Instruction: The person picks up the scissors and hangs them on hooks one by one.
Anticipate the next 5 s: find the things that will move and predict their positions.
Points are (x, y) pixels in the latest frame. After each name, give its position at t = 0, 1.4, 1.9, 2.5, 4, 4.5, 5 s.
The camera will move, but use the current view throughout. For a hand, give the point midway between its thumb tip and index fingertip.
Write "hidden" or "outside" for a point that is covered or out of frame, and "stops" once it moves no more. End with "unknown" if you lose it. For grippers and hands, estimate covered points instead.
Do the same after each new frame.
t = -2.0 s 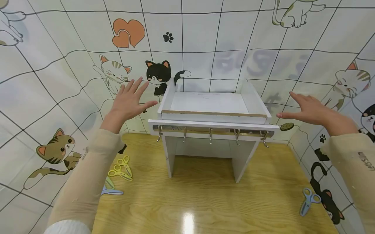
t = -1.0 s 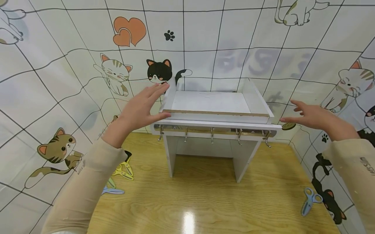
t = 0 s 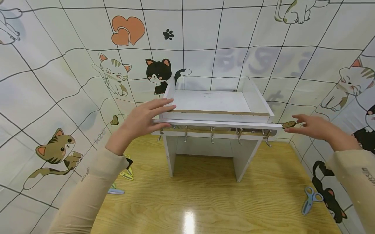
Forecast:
right hand: (293, 123) (292, 143) (296, 155) (304, 172) unknown

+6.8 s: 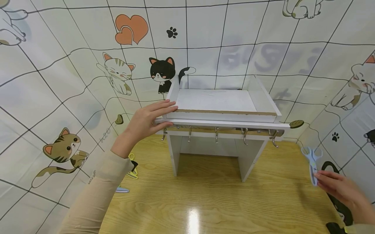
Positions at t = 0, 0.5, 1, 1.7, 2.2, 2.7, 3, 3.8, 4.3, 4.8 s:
blue scissors: (312, 163) (308, 156) (302, 147) (282, 158) (276, 159) (271, 159) (271, 159) (270, 156) (267, 151) (267, 151)

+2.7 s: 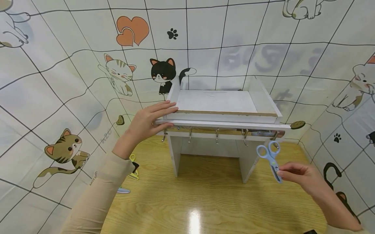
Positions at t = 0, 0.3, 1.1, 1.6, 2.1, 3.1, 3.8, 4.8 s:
blue scissors: (272, 160) (271, 160) (270, 157) (268, 152) stops
left hand: (177, 118) (177, 117) (177, 118) (177, 118) (177, 118) (177, 118) (163, 115) (98, 155)
right hand: (280, 172) (279, 171) (277, 168) (281, 164) (293, 148) (283, 123) stops

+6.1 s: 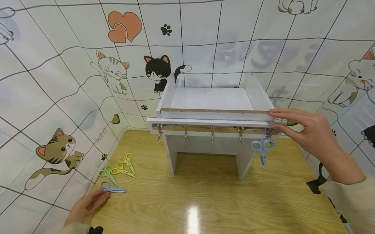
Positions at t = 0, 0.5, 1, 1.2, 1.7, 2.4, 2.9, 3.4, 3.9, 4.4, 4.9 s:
blue scissors: (112, 189) (111, 189) (112, 189) (111, 191) (109, 192) (108, 184) (115, 164) (126, 146) (143, 144) (179, 154) (213, 162)
left hand: (106, 192) (112, 191) (112, 193) (112, 194) (112, 195) (110, 184) (118, 164) (129, 148) (149, 148) (184, 158) (217, 166)

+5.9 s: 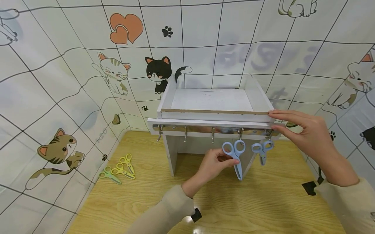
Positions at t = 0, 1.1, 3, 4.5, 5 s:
green scissors: (110, 175) (110, 175) (110, 176) (112, 176) (111, 166)
left hand: (240, 161) (217, 170) (109, 180) (115, 181) (116, 169)

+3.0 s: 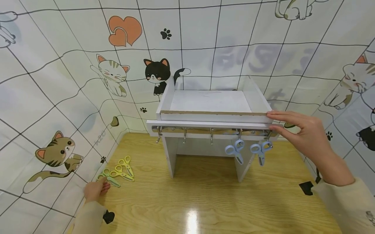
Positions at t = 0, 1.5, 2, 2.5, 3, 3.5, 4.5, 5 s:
green scissors: (109, 178) (111, 179) (110, 168) (116, 149) (121, 131) (140, 130) (205, 158) (210, 158)
left hand: (108, 182) (114, 183) (115, 171) (119, 151) (126, 139) (145, 141) (205, 169) (211, 168)

